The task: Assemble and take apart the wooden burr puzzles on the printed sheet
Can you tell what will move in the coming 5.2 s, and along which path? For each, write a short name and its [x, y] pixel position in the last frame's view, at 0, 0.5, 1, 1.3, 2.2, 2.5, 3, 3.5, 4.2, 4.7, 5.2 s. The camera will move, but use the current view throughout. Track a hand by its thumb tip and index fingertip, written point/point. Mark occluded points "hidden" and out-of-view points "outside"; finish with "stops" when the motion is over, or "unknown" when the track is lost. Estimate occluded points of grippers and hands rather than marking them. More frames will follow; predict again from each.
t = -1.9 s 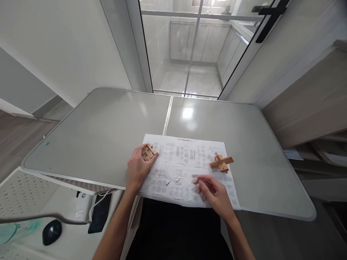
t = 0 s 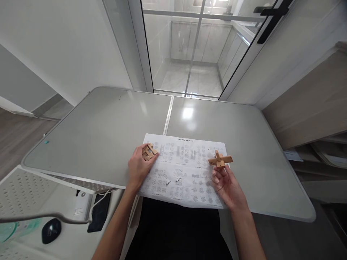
brown slotted wooden plank: [219, 160] [218, 160] [216, 161] [216, 161] [202, 167] [193, 173] [192, 179] [188, 175] [188, 179] [186, 177] [185, 172]
brown notched wooden plank: [221, 160] [220, 160] [219, 161] [218, 161] [202, 166] [198, 175] [197, 181] [192, 176] [192, 179] [193, 179] [195, 172]
brown slotted wooden plank: [220, 163] [218, 163] [217, 163] [217, 163] [203, 167] [196, 175] [193, 181] [190, 178] [192, 181] [192, 181] [197, 172]
left hand: [156, 153]/[149, 145] [156, 153]/[150, 145] [157, 153]/[149, 145] [156, 153]/[149, 145] [185, 174]/[182, 160] [198, 196]/[193, 158] [197, 206]/[195, 167] [198, 196]/[191, 162] [199, 200]/[194, 167] [200, 200]/[196, 167] [196, 191]/[198, 186]
right hand: [226, 164]/[217, 168] [222, 165]/[216, 170] [218, 167]/[212, 169] [219, 165]/[214, 171] [203, 176]/[199, 184] [200, 180]/[197, 190] [198, 183]/[197, 194] [202, 178]/[198, 173] [201, 177]/[203, 190] [199, 179]/[203, 191] [204, 175]/[205, 187]

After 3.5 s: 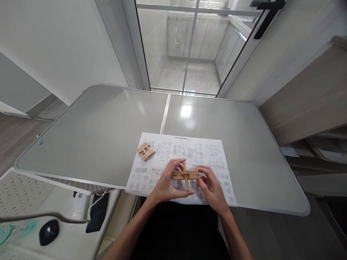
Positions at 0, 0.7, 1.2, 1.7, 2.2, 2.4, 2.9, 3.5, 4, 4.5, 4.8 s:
brown slotted wooden plank: [184, 174] [184, 178] [183, 177] [181, 172] [175, 165] [169, 157] [170, 156] [168, 159] stops
brown notched wooden plank: [189, 175] [189, 178] [190, 178] [192, 171] [195, 168] [195, 169] [194, 169] [194, 176] stops
brown slotted wooden plank: [186, 177] [188, 180] [189, 180] [194, 170] [199, 169] [198, 169] [197, 170] [194, 177] [196, 179] stops
left hand: [194, 194]/[187, 161] [195, 199]/[191, 165] [196, 199]/[193, 166] [193, 190]/[195, 185] [177, 166]/[177, 161] [171, 157]/[168, 146] [173, 155]/[173, 149] [200, 193]/[198, 162] [199, 193]/[199, 164] [201, 199]/[197, 164] [205, 201]/[200, 165]
right hand: [198, 177]/[194, 172] [197, 176]/[199, 188] [196, 178]/[199, 189] [201, 174]/[202, 185] [207, 171]/[205, 181] [206, 172]/[205, 182] [205, 172]/[205, 182] [202, 176]/[203, 188] [204, 177]/[206, 190] [202, 177]/[205, 191] [200, 179]/[204, 192]

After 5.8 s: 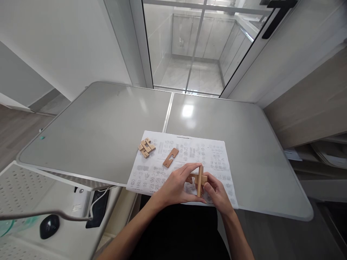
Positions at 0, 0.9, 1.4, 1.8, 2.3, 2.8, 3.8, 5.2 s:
brown notched wooden plank: [196, 178] [198, 180] [197, 181] [197, 181] [194, 183] [196, 183] [187, 172] [172, 163]
brown slotted wooden plank: [200, 181] [202, 183] [202, 184] [201, 184] [199, 186] [204, 188] [213, 184] [180, 169]
left hand: [207, 205]/[204, 166] [199, 187]/[202, 178] [198, 186]/[203, 179] [198, 187]/[202, 181] [198, 187]/[197, 186] [198, 188]/[203, 180] [187, 177]/[189, 169] [170, 170]/[169, 160]
right hand: [204, 182]/[199, 184] [206, 184]/[200, 182] [207, 182]/[199, 179] [206, 182]/[198, 176] [203, 187]/[192, 177] [205, 188]/[193, 175] [212, 182]/[204, 177] [178, 174]/[177, 169]

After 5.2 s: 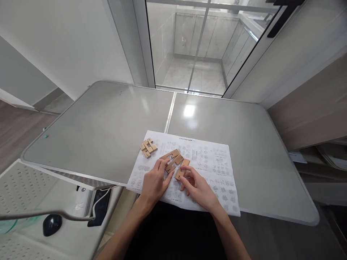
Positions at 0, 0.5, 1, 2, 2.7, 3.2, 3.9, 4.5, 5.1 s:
brown slotted wooden plank: [170, 155] [166, 153] [163, 151] stops
brown notched wooden plank: [174, 163] [171, 159] [168, 157] stops
brown slotted wooden plank: [182, 170] [177, 162] [174, 162] stops
left hand: [171, 171]/[171, 161] [167, 168]/[167, 160] [165, 165]/[163, 161] [164, 165]/[162, 164] [164, 165]/[163, 164] [164, 165]/[163, 166] [165, 165]/[163, 165] [156, 151]/[149, 142] [154, 143]/[148, 136]
right hand: [180, 175]/[179, 170] [172, 169]/[173, 171] [169, 168]/[170, 169] [204, 175]/[202, 179] stops

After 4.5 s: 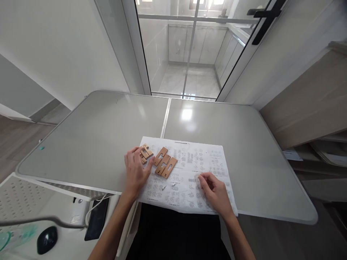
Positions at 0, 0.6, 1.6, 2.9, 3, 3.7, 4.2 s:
light wooden burr puzzle pieces: [145, 153] [143, 149] [190, 176] [190, 183] [189, 183] [188, 187] [188, 186]
left hand: [153, 157]/[145, 149] [151, 150]/[144, 142] [199, 186]/[194, 167] [194, 198]/[192, 173] [194, 198]/[192, 173] [195, 204]/[189, 173] [194, 209]/[187, 174]
right hand: [200, 177]/[199, 182] [201, 177]/[198, 182] [203, 176]/[201, 180] [208, 190]/[205, 187] [207, 191]/[202, 186] [197, 192]/[192, 186] [196, 191]/[192, 185]

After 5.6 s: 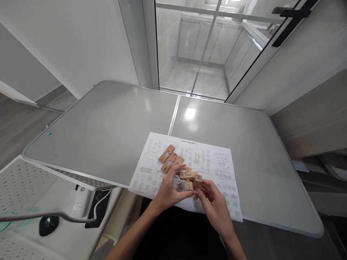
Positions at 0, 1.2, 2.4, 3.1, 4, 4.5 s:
light wooden burr puzzle pieces: [190, 179] [191, 181] [192, 182] [196, 188] [192, 186] [213, 174]
left hand: [196, 192]/[187, 166] [198, 198]/[188, 171] [199, 196]/[192, 173] [201, 203]/[200, 181] [201, 203]/[194, 175] [186, 185]/[184, 164]
right hand: [197, 188]/[195, 181] [198, 189]/[201, 185] [201, 186]/[197, 176] [196, 191]/[193, 178] [200, 183]/[196, 193] [221, 174]/[217, 181]

